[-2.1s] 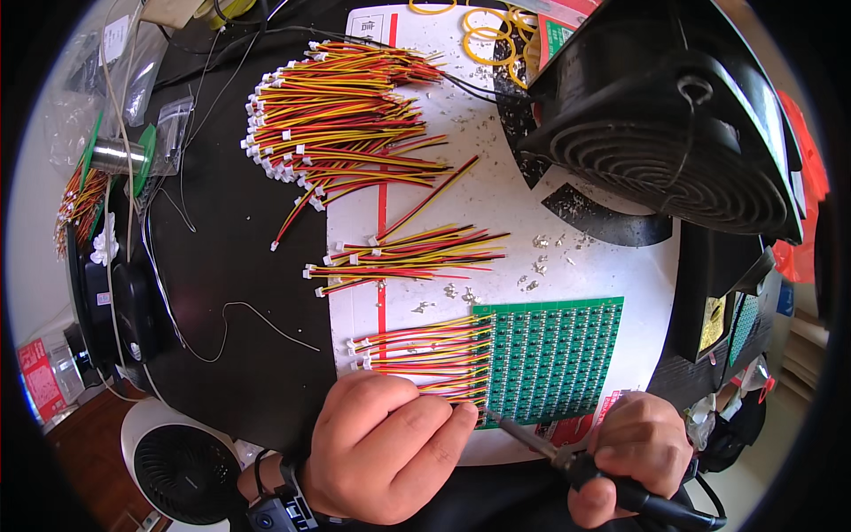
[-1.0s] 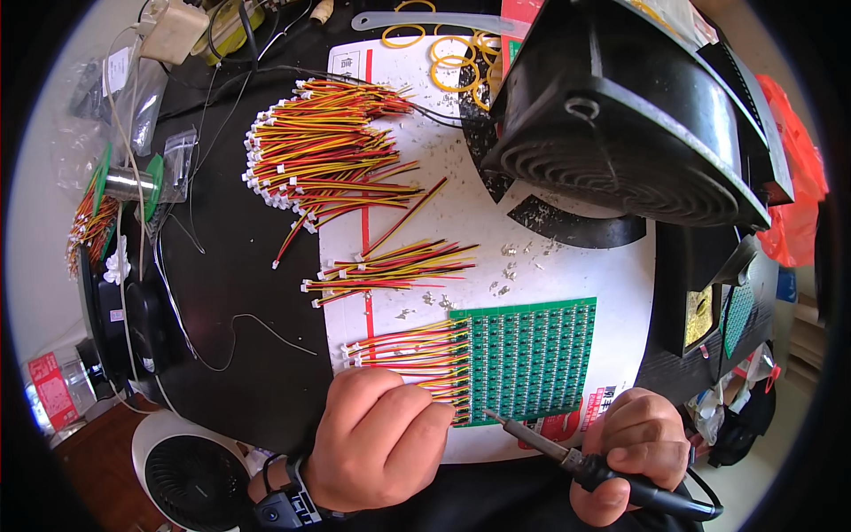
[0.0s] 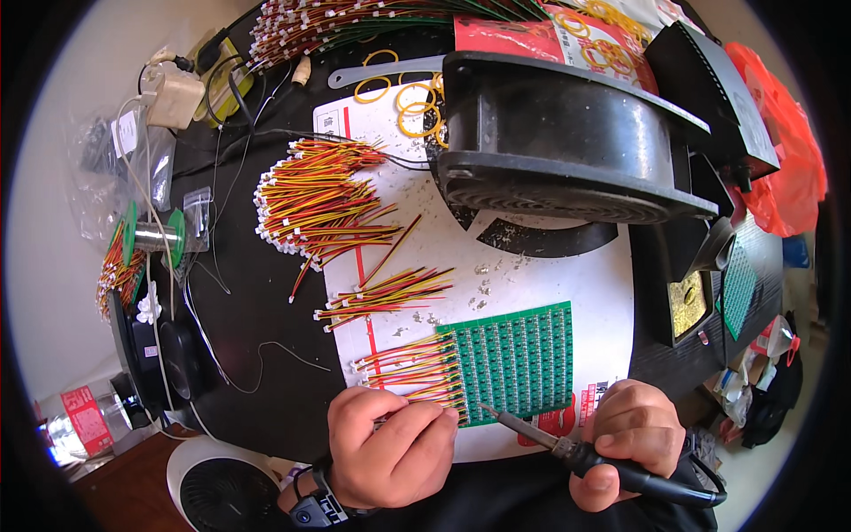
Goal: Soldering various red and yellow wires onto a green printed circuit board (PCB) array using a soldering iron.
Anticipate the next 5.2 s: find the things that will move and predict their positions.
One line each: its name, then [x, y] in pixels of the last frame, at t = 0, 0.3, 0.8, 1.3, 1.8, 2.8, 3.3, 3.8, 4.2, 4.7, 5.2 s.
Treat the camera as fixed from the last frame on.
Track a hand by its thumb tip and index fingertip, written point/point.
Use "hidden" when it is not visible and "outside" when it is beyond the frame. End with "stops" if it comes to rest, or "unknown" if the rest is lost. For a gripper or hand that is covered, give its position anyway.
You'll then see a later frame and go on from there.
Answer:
black soldering iron: [588, 459] [586, 459] [595, 456] [590, 459] [589, 461] [595, 463] [592, 459] [603, 452] [602, 453] [605, 447] [611, 441]
red and yellow wire with white connector: hidden hidden hidden hidden hidden hidden hidden hidden [359, 302] [288, 335] [370, 317]
left hand: [433, 429]/[445, 420] [432, 424]/[441, 414] [435, 418]/[438, 402] [426, 415]/[433, 394] [415, 413]/[421, 400] [331, 394]/[327, 381] [338, 323]/[336, 305] [321, 318]/[313, 312] [310, 320]/[318, 301] [266, 354]/[272, 305] [352, 343]/[397, 314]
right hand: [577, 479]/[604, 443] [578, 480]/[604, 443] [575, 472]/[608, 440] [565, 472]/[602, 441] [565, 474]/[603, 443] [566, 477]/[602, 447] [566, 462]/[595, 438] [570, 451]/[603, 426] [569, 450]/[600, 429] [575, 445]/[605, 423] [582, 434]/[612, 416]

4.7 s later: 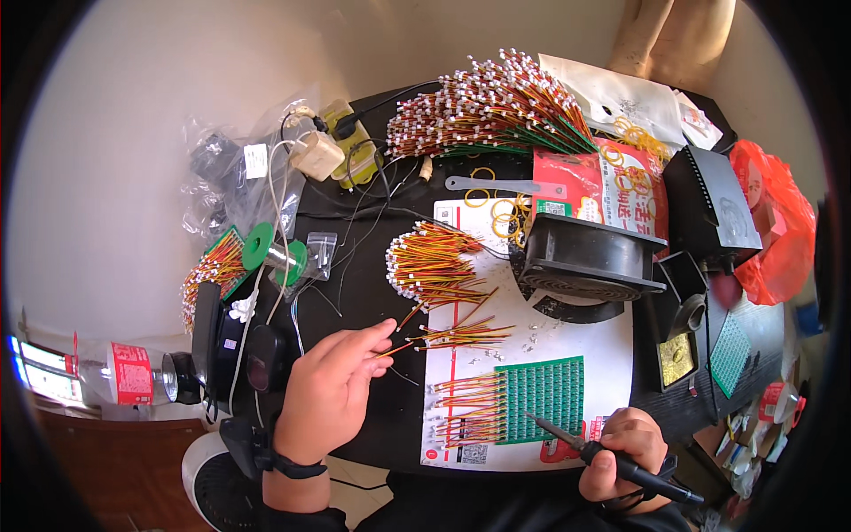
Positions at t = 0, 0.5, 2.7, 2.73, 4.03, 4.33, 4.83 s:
black soldering iron: [604, 458] [609, 452] [705, 403] [697, 385] [591, 436] stops
red and yellow wire with white connector: [394, 351] [460, 343] [508, 403] stops
left hand: [370, 362]/[389, 328] [447, 357]/[477, 345] [487, 401]/[505, 389] [489, 400]/[506, 387] [493, 417]/[512, 397] [490, 417]/[507, 400] [486, 420]/[506, 399]
right hand: [582, 455]/[605, 438] [588, 446]/[610, 431] [682, 382]/[712, 359] [682, 374]/[713, 350] [580, 446]/[606, 423] [580, 443]/[604, 418] [570, 446]/[601, 420]

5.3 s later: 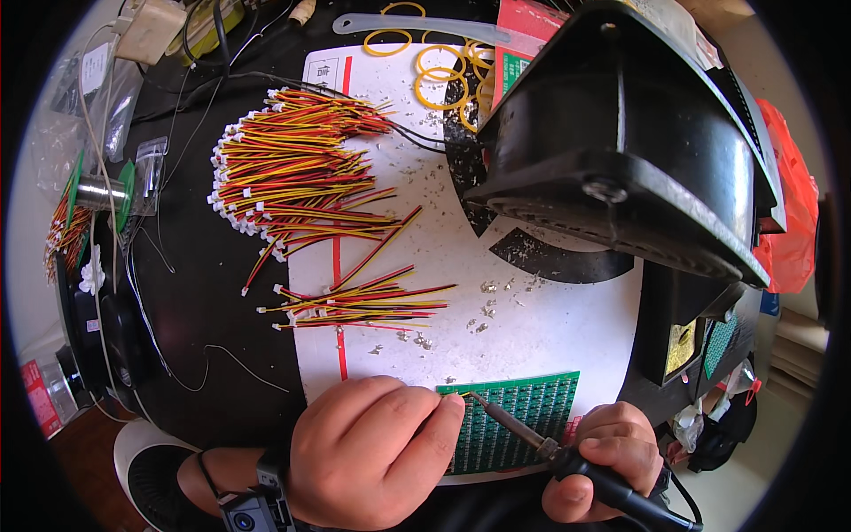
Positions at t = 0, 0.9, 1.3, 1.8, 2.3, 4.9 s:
red and yellow wire with white connector: [449, 395] [426, 398] [437, 394] stops
right hand: [541, 486]/[592, 445] [567, 493]/[603, 445] [565, 483]/[600, 441] [557, 485]/[596, 443] [573, 484]/[602, 442] [567, 484]/[598, 442]

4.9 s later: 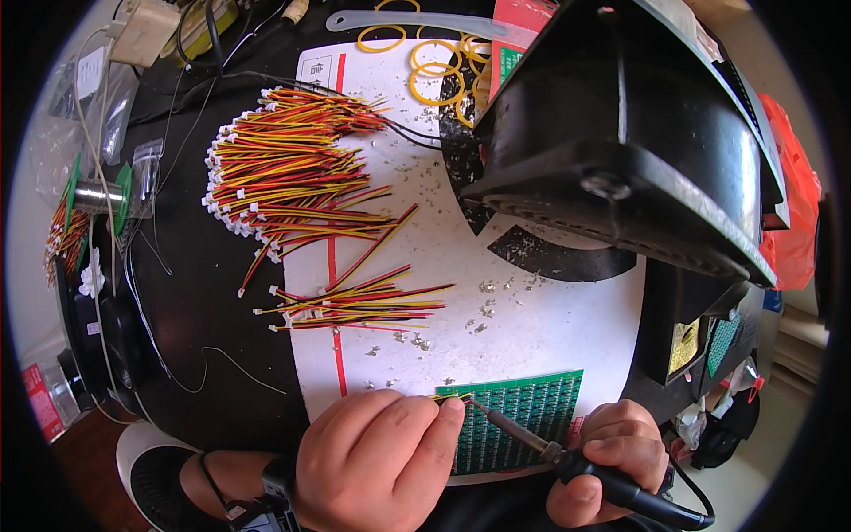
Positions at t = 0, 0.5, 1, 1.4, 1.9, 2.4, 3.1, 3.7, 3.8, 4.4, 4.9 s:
black soldering iron: [581, 468] [586, 473] [620, 478] [705, 418] [716, 401] [642, 466] [641, 485] [593, 475] [593, 474] [584, 467] [583, 468]
red and yellow wire with white connector: [440, 396] [441, 397] [441, 393] [447, 380] [418, 388] stops
red and yellow wire with white connector: [258, 262] [258, 262] [258, 262] [258, 262] [275, 245] [265, 265] [419, 440] [463, 437] [464, 435] [451, 395] [453, 395]
left hand: [430, 424]/[455, 402] [428, 424]/[453, 403] [431, 419]/[445, 407] [432, 412]/[451, 394] [245, 314]/[243, 292] [229, 291]/[233, 266] [388, 429]/[387, 421] [442, 434]/[468, 425] [445, 431]/[470, 421] [429, 419]/[456, 401] [430, 421]/[462, 399]
right hand: [568, 486]/[599, 444] [584, 499]/[613, 447] [603, 514]/[653, 453] [694, 401]/[735, 378] [691, 406]/[731, 386] [612, 504]/[672, 471] outside/[652, 459] [580, 491]/[609, 453] [582, 488]/[610, 452] [566, 481]/[603, 446] [562, 485]/[606, 448]

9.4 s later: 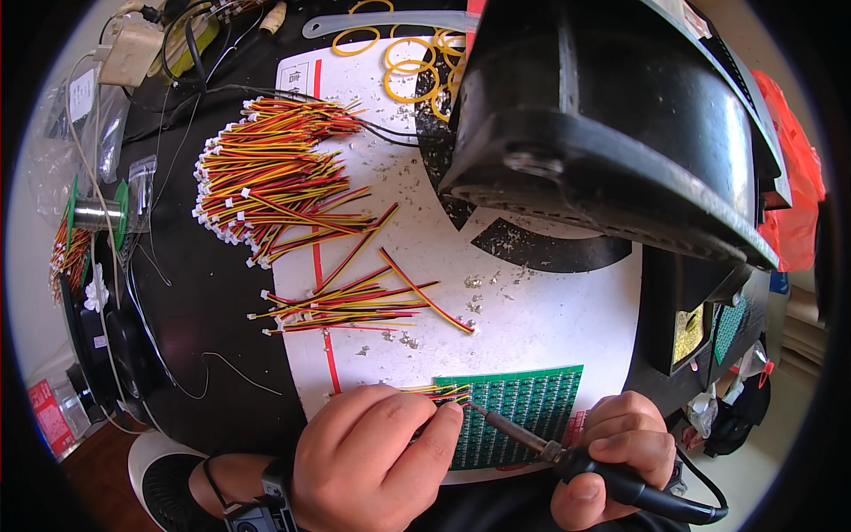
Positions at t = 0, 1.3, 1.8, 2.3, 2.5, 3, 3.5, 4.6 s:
black soldering iron: [582, 465] [607, 471] [612, 460] [615, 459] [608, 460] [595, 472] [587, 473] [578, 473]
red and yellow wire with white connector: [437, 398] [416, 405] stops
red and yellow wire with white connector: [422, 294] [422, 294] [403, 318] [380, 346] [386, 394] [416, 409] [439, 404] hidden
left hand: [419, 422]/[445, 409] [403, 331]/[445, 310] [425, 338]/[447, 320] [389, 430]/[404, 417] [390, 437]/[370, 367] [400, 429]/[421, 422] [432, 423]/[448, 416] unknown
right hand: [563, 484]/[602, 443] [613, 493]/[632, 448] [608, 475]/[635, 437] [618, 479]/[633, 431] [584, 470]/[628, 434] [594, 491]/[623, 446] [572, 490]/[609, 449] [558, 497]/[605, 451]

